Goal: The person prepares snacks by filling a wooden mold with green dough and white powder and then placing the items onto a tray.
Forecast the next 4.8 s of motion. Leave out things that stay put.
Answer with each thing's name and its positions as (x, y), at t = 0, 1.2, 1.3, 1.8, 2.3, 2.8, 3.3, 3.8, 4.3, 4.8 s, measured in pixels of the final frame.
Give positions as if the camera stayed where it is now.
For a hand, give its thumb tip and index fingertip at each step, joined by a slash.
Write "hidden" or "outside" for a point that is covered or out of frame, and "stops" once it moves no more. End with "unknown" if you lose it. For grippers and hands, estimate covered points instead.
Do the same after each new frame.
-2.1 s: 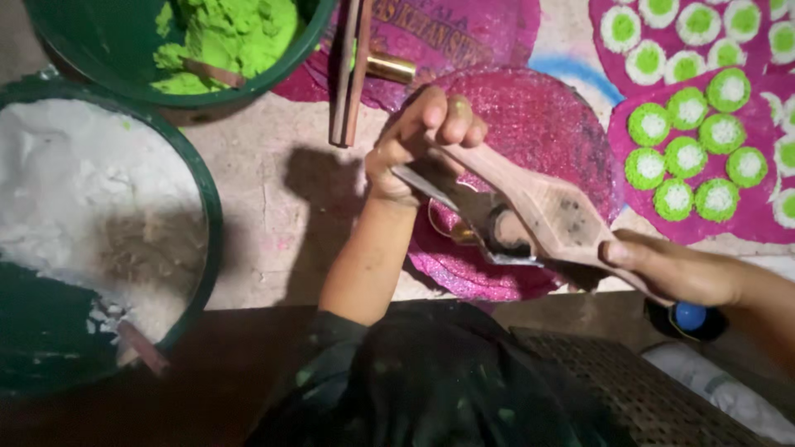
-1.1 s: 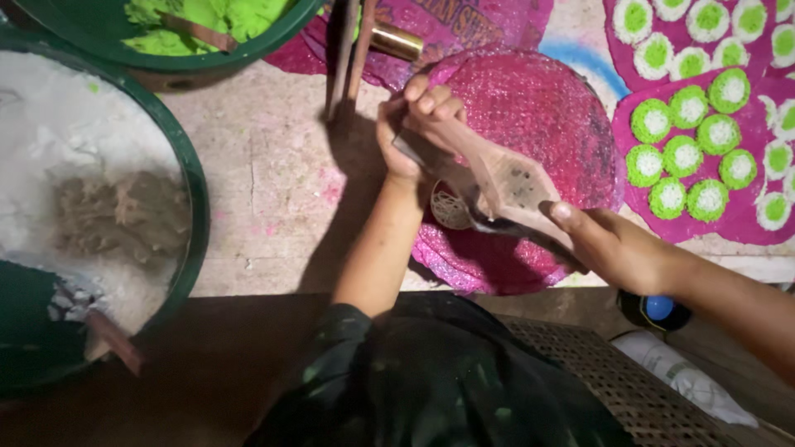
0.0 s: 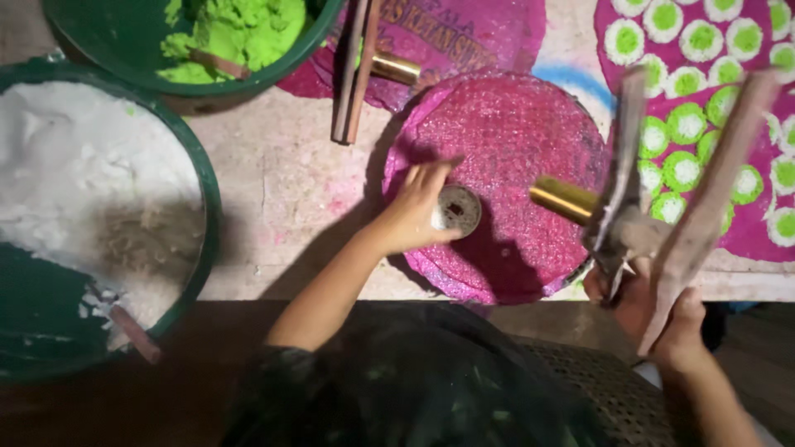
wooden dough press with brass nozzle: (646, 230) (503, 130) (490, 129) (490, 126) (469, 137) (663, 178) (673, 238) (674, 241) (670, 244) (645, 219)
thin plastic ring mold: (456, 211) (456, 157) (456, 157) (456, 157) (456, 157) (466, 156) (468, 159) (478, 147) (489, 105) (489, 105)
left hand: (461, 229)/(460, 157) (405, 33)/(425, 47) (388, 30)/(409, 46) (396, 51)/(414, 59) (375, 55)/(397, 70) (450, 183)/(474, 110) (450, 192)/(498, 118) (458, 184)/(509, 104) (462, 87)/(462, 56) (428, 186)/(393, 142)
right hand: (708, 294)/(615, 260) (559, 150)/(548, 199) (539, 143)/(545, 194) (526, 139)/(545, 180) (509, 150)/(515, 185) (717, 231)/(631, 227) (691, 300)/(623, 259) (693, 306)/(624, 262) (687, 303)/(625, 258) (662, 277)/(606, 248)

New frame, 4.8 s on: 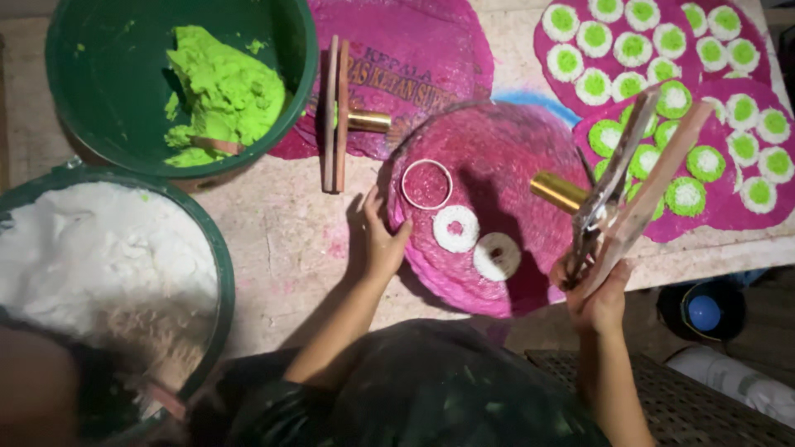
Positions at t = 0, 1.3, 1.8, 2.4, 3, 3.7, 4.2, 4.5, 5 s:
wooden dough press with brass nozzle: (611, 211) (595, 213) (588, 233) (583, 215) (567, 212) (437, 182) (430, 185) (417, 171) (477, 183)
thin plastic ring mold: (426, 184) (427, 201) (427, 213) (429, 204) (429, 205) (416, 207) stops
left hand: (412, 219)/(373, 185) (424, 231)/(415, 169) (423, 238)/(419, 173) (432, 234)/(417, 167) (431, 234)/(416, 169) (322, 125)/(352, 139) (331, 146)/(352, 158) (304, 120)/(331, 141) (382, 152)/(402, 152)
right hand: (638, 261)/(585, 245) (622, 263)/(570, 253) (611, 274)/(566, 259) (612, 260)/(561, 245) (599, 257)/(546, 247) (483, 180)/(498, 218) (466, 184)/(490, 207) (453, 176)/(469, 193) (529, 185)/(539, 220)

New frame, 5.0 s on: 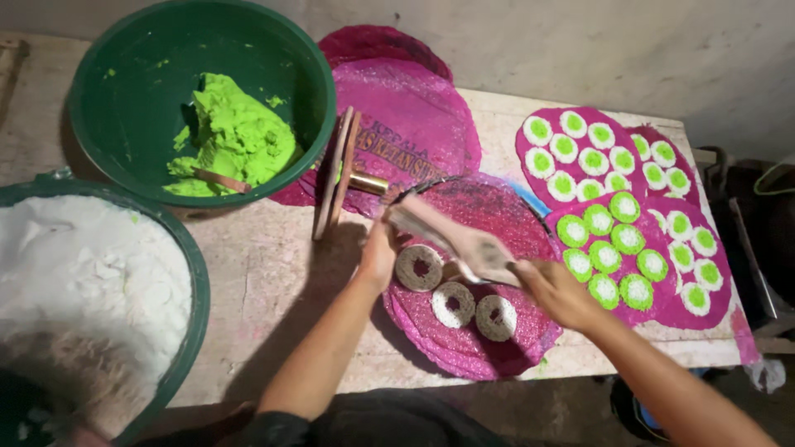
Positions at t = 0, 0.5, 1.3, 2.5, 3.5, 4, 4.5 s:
wooden dough press with brass nozzle: (475, 252) (536, 271) (558, 277) (454, 425) (375, 260) (371, 270) (373, 276)
thin plastic ring mold: (419, 267) (422, 265) (431, 245) (444, 227) stops
left hand: (393, 215)/(408, 217) (422, 293)/(415, 237) (430, 271)/(422, 213) (470, 394)/(482, 383) (337, 277)/(344, 269) (340, 292)/(350, 269) (340, 290)/(350, 278)
right hand: (520, 259)/(526, 292) (570, 310)/(534, 328) (589, 323)/(546, 330) (521, 445)/(525, 414) (522, 373)/(539, 361) (530, 379)/(544, 362) (525, 389)/(538, 361)

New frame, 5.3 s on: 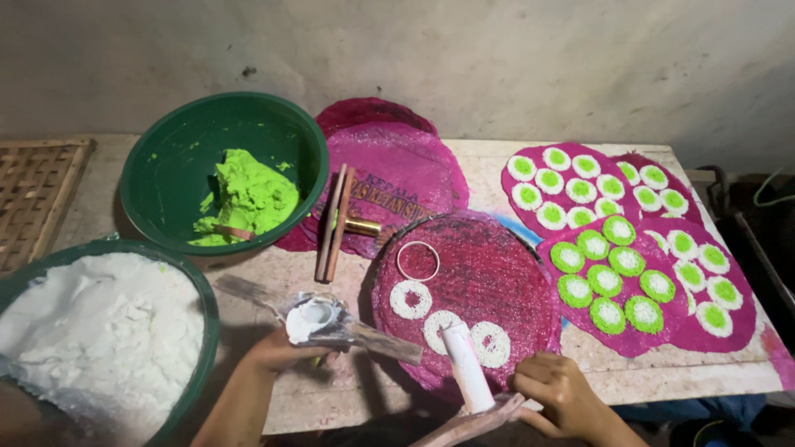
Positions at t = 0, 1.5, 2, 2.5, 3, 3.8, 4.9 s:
wooden dough press with brass nozzle: (358, 338) (414, 340) (403, 322) (399, 309) (406, 302) (409, 305) (404, 337)
left hand: (331, 355)/(341, 332) (409, 380)/(418, 356) (413, 349)/(401, 304) (417, 328)/(404, 305) (410, 333)/(388, 278) (413, 329)/(393, 278) (385, 343)/(373, 309)
right hand: (511, 418)/(521, 388) (478, 349)/(471, 301) (480, 334)/(469, 318) (469, 321)/(468, 298) (416, 332)/(415, 313) (431, 359)/(423, 336) (468, 391)/(433, 372)

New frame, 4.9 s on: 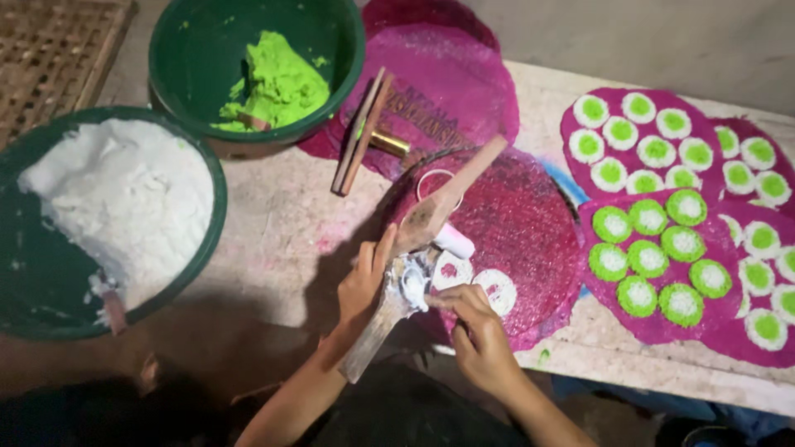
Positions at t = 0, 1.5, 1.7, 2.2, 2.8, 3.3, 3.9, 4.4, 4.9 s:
wooden dough press with brass nozzle: (412, 263) outside outside (16, 274) (53, 232) (49, 223) (93, 230) (39, 220) (10, 203)
wooden spatula for white dough: (114, 312) (97, 255) (132, 242) (152, 278) (94, 208) (37, 226) (49, 237) (67, 214) (154, 242)
left hand: (392, 265)/(387, 227) (1, 257)/outside (34, 252)/outside (54, 255)/outside (78, 258)/(29, 199) (69, 239)/(63, 211) (87, 242)/(105, 231) (72, 233)/(41, 205) (31, 215)/(5, 182)
right hand: (462, 330)/(431, 302) (147, 241)/(139, 243) (180, 232)/(155, 232) (193, 281)/(159, 279) (130, 205)/(113, 195) (115, 213)/(92, 208) (84, 228)/(62, 221) (127, 211)/(94, 198) (164, 250)/(159, 231)

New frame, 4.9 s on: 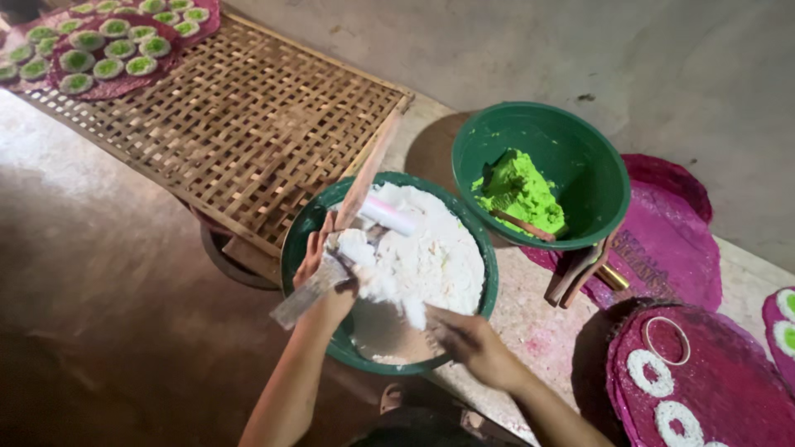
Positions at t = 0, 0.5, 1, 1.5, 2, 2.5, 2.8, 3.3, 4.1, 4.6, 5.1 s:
wooden dough press with brass nozzle: (345, 246) (287, 208) (540, 387) outside outside outside outside outside (710, 425) (704, 419) (690, 408)
thin plastic ring mold: (667, 340) (667, 340) (667, 340) (667, 340) (667, 340) (667, 340) (639, 421) (645, 427) (660, 424) stops
round tray with pink mesh liner: (702, 387) (702, 387) (702, 387) (702, 387) outside outside (738, 446) stops
wooden spatula for white dough: (416, 313) (416, 327) (360, 387) (360, 387) (360, 387) hidden hidden hidden hidden hidden hidden
left hand: (355, 261)/(350, 229) (311, 226)/(295, 209) (497, 430)/(517, 405) outside outside/(716, 419) (581, 395)/(577, 373) (619, 446)/(638, 377) outside/(666, 393) (642, 324)/(659, 331) (632, 331)/(645, 334) (628, 310)/(643, 322)
right hand: (442, 330)/(430, 307) (428, 340)/(415, 318) (626, 347)/(561, 299) outside outside outside outside outside outside outside outside

